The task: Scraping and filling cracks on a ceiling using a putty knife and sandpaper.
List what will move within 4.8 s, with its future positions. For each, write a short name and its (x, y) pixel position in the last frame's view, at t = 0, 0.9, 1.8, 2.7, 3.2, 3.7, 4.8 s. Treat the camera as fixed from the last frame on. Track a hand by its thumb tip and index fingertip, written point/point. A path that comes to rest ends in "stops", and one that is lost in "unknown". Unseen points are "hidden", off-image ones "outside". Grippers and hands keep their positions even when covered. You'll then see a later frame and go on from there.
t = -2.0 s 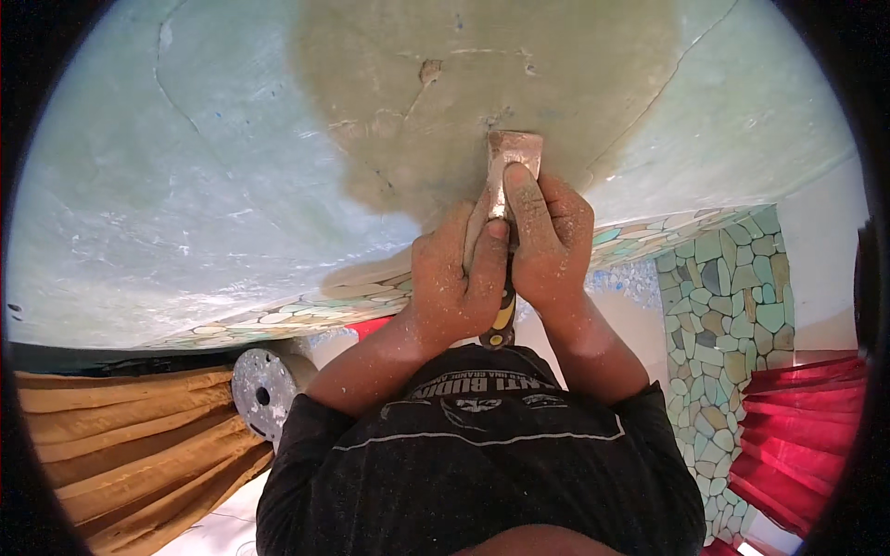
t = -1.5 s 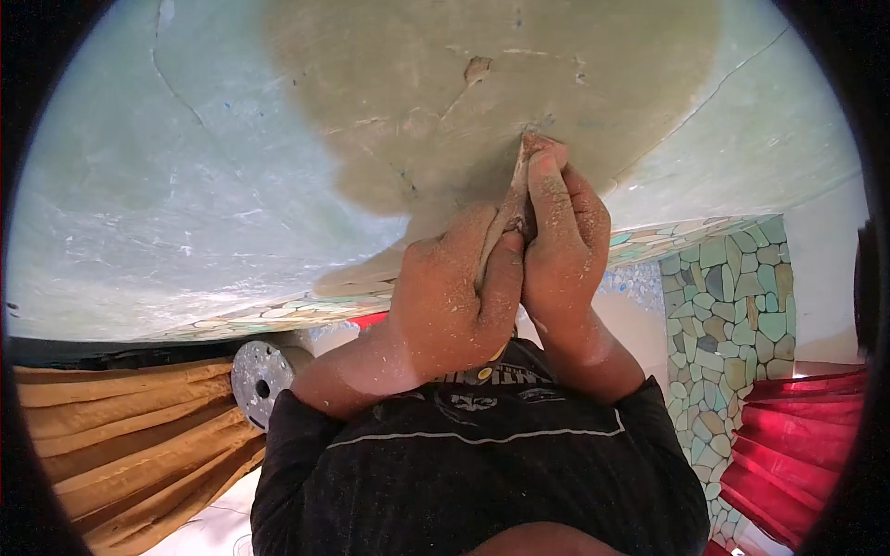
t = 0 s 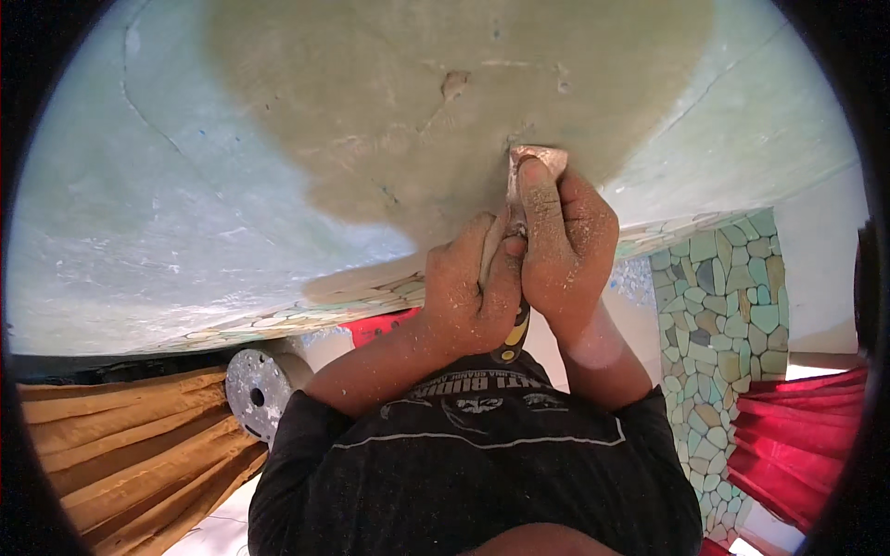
left hand: (510, 250)/(513, 222) (524, 256)/(522, 227) (515, 258)/(510, 225) (509, 267)/(509, 237) (513, 253)/(512, 229) (512, 253)/(513, 229) (514, 235)/(519, 220)
right hand: (539, 163)/(516, 177) (540, 170)/(518, 172) (541, 172)/(522, 170) (546, 153)/(517, 156) (536, 164)/(517, 175) (534, 158)/(511, 170) (534, 152)/(510, 171)

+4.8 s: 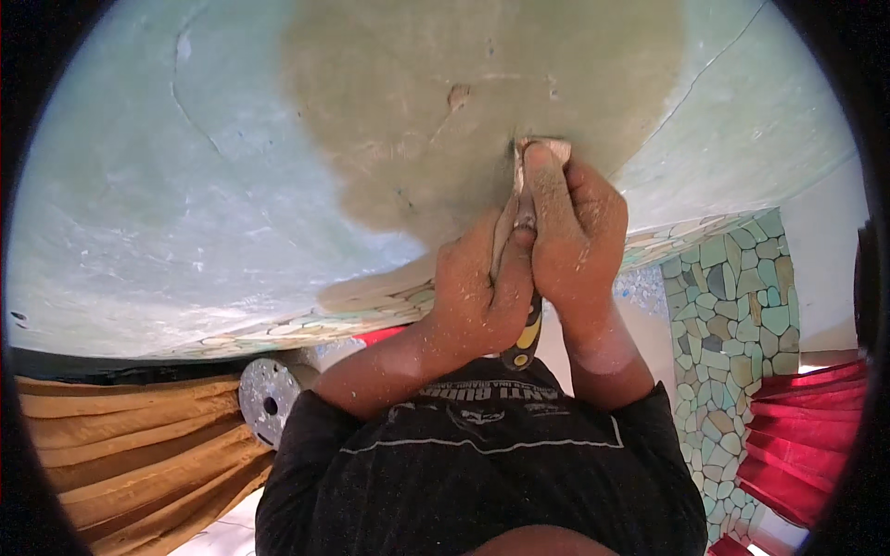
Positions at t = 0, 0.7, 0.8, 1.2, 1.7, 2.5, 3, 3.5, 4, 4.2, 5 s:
putty knife with black and yellow handle: (528, 246) (526, 250) (520, 249) (520, 249) (547, 232) (543, 222) (531, 205) (535, 207) (538, 201) (524, 211) (377, 257)
left hand: (524, 233)/(529, 220) (519, 238)/(524, 210) (516, 238)/(522, 210) (516, 239)/(520, 208) (541, 228)/(531, 220) (531, 225)/(525, 178) (513, 203)/(507, 166) (521, 190)/(524, 157) (522, 183)/(524, 146) (512, 182)/(514, 141) (365, 247)/(365, 207)
right hand: (540, 154)/(519, 174) (533, 163)/(518, 181) (532, 160)/(517, 174) (531, 160)/(516, 179) (566, 158)/(550, 172) (555, 137)/(543, 171) (537, 97)/(537, 155) (544, 85)/(531, 142) (552, 76)/(530, 123) (543, 78)/(521, 130) (356, 185)/(379, 207)

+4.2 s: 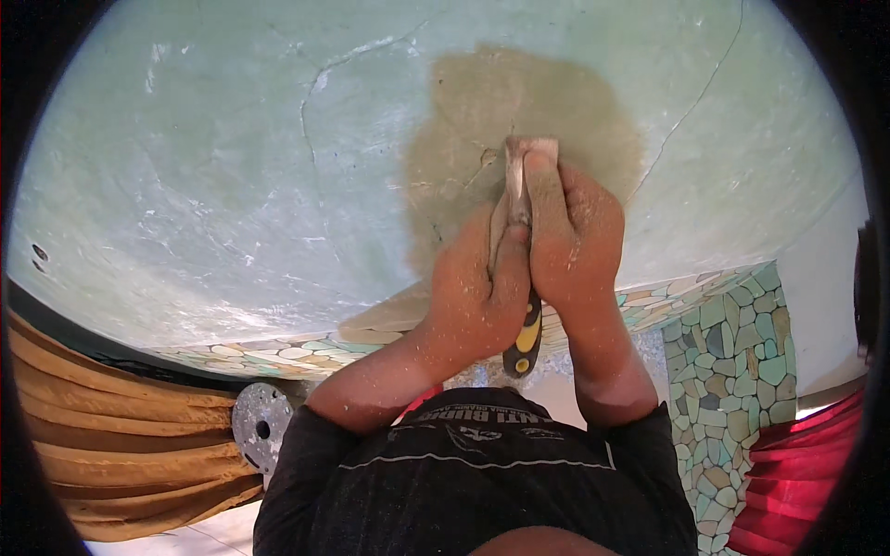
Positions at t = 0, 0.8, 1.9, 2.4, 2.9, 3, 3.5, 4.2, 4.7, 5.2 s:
putty knife with black and yellow handle: (524, 249) (407, 277) (405, 275) (472, 298) (544, 295) (547, 287) (546, 288) (523, 310) (509, 307) (497, 334)
left hand: (516, 226)/(520, 196) (399, 268)/(402, 237) (393, 261)/(405, 229) (465, 295)/(466, 278) (537, 292)/(536, 274) (542, 284)/(541, 267) (539, 285)/(533, 263) (516, 311)/(514, 293) (500, 306)/(498, 283) (496, 334)/(493, 324)
right hand: (542, 149)/(526, 188) (399, 218)/(413, 239) (400, 217)/(413, 237) (475, 274)/(474, 265) (556, 278)/(569, 239) (566, 267)/(578, 229) (557, 268)/(564, 233) (532, 295)/(542, 261) (517, 287)/(526, 257) (506, 321)/(512, 309)

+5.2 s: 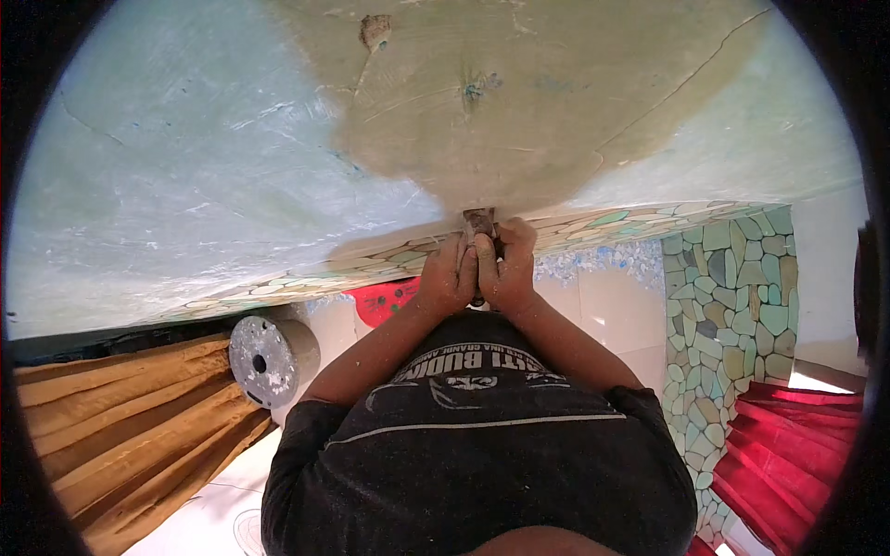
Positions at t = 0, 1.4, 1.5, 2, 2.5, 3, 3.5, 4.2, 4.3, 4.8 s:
putty knife with black and yellow handle: (476, 254) (511, 256) (514, 261) (492, 270) (491, 266) (492, 267) (487, 267) stops
left hand: (474, 254)/(471, 242) (512, 251)/(510, 238) (511, 253)/(509, 239) (490, 261)/(489, 247) (490, 251)/(489, 240) (491, 255)/(489, 247) (487, 254)/(486, 244) (488, 252)/(485, 241) (489, 253)/(487, 243) (485, 253)/(482, 248)
right hand: (484, 240)/(491, 226) (516, 231)/(514, 229) (513, 234)/(510, 229) (489, 243)/(484, 242) (491, 233)/(489, 230) (489, 234)/(489, 238) (486, 234)/(485, 234) stops

